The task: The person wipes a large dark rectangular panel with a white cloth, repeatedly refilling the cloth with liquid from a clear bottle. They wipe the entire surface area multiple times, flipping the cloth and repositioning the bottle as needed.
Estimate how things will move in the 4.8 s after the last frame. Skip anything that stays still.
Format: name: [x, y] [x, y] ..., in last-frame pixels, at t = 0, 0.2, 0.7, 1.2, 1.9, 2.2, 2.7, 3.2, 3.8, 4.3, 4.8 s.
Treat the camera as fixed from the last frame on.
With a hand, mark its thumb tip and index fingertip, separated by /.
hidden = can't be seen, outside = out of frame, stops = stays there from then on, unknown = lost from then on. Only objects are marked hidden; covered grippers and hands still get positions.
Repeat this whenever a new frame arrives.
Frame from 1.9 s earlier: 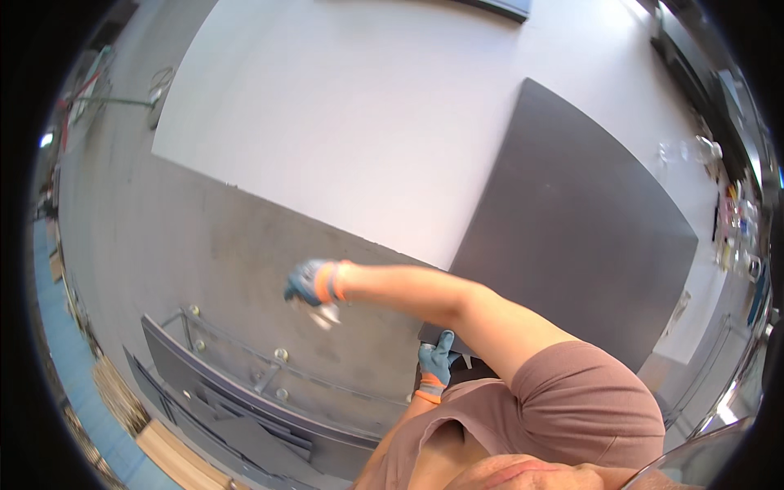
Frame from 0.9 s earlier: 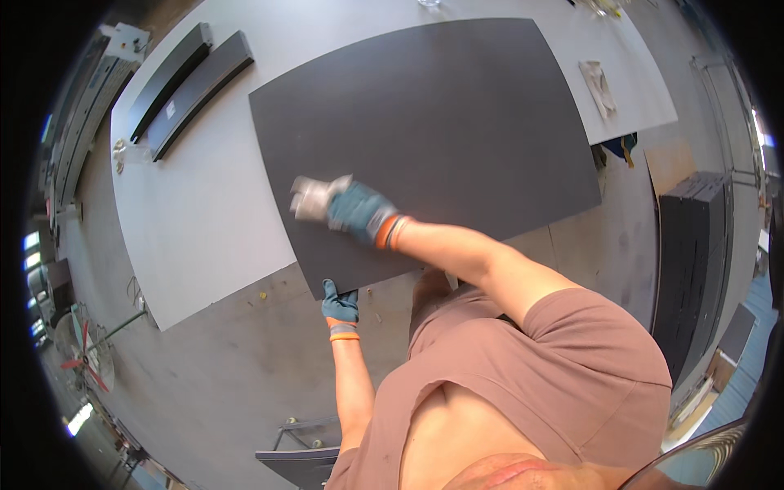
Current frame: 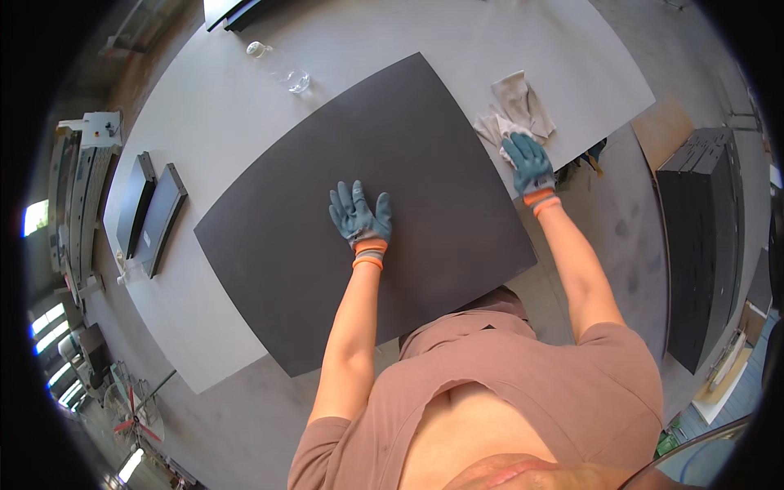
crumpled off-white rag: [500, 132] [531, 87] [308, 94] [395, 36] [543, 235] [541, 137] [440, 34] [590, 235] [609, 48] [586, 61] [586, 61]
folded white cloth: [524, 100] [524, 100] [524, 100] [524, 100] [524, 100] [524, 100] [524, 100] [524, 100] [524, 100] [550, 50] [474, 98]
right hand: [525, 154]/[516, 137] [537, 109]/[531, 93] [331, 113]/[317, 115] [424, 51]/[405, 50] [554, 248]/[548, 244] [561, 145]/[546, 133] [469, 58]/[452, 45] [599, 234]/[593, 231] [616, 57]/[624, 44] [535, 69]/[542, 55] [497, 93]/[483, 86]

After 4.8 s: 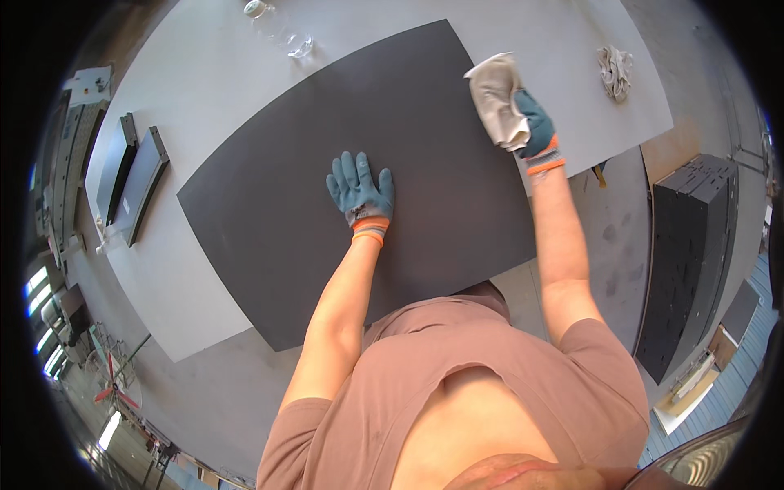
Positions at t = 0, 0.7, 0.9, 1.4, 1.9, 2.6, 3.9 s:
folded white cloth: [497, 100] [430, 147] [442, 136] [453, 132] [464, 146] [466, 154] [465, 128]
clear plastic bottle: [279, 29] [279, 29] [279, 29] [311, 32] [409, 176] [403, 192] [301, 25]
left hand: [384, 174]/[358, 158] [360, 110]/[312, 94] [315, 41]/[245, 51] [332, 28]/[299, 17] [429, 180]/[423, 147] [426, 172]/[425, 182] [329, 20]/[290, 18]
right hand: [515, 89]/[500, 78] [452, 143]/[442, 134] [467, 135]/[456, 123] [474, 136]/[464, 121] [478, 143]/[460, 128] [481, 149]/[460, 138] [455, 164]/[462, 136]

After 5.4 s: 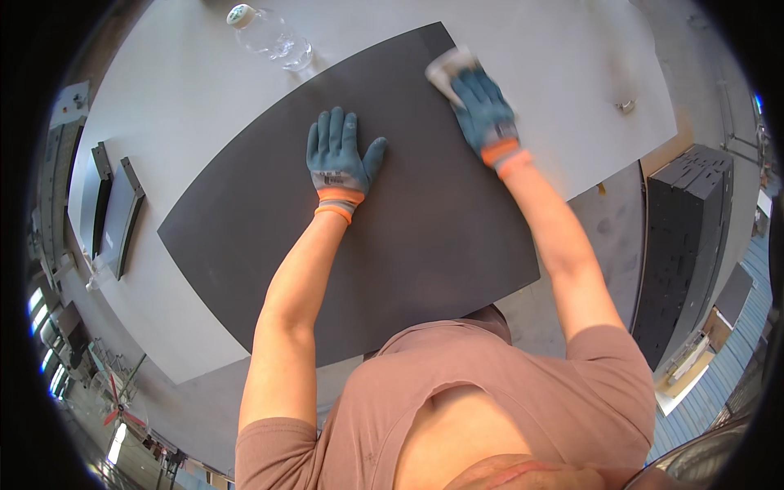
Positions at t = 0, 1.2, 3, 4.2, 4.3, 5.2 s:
folded white cloth: [452, 73] [527, 253] [529, 254] [496, 270] [487, 276] [521, 255]
left hand: [380, 139]/[354, 117] [381, 130]/[352, 108] [383, 129]/[353, 105] [377, 121]/[346, 97] stops
right hand: [461, 107]/[457, 82] [521, 275]/[526, 257] [511, 271]/[521, 252] [486, 283]/[503, 273] [473, 292]/[488, 282] [497, 272]/[514, 263]

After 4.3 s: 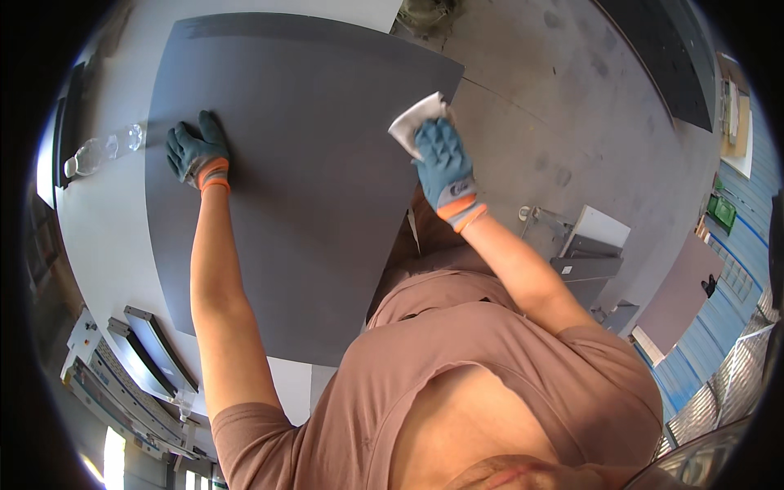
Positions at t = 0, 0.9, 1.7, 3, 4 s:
folded white cloth: [418, 122] [425, 74] [393, 107] [440, 77] [439, 64]
right hand: [422, 148]/[423, 126] [422, 109]/[426, 86] [407, 126]/[398, 102] [438, 109]/[436, 86] [439, 90]/[438, 76]

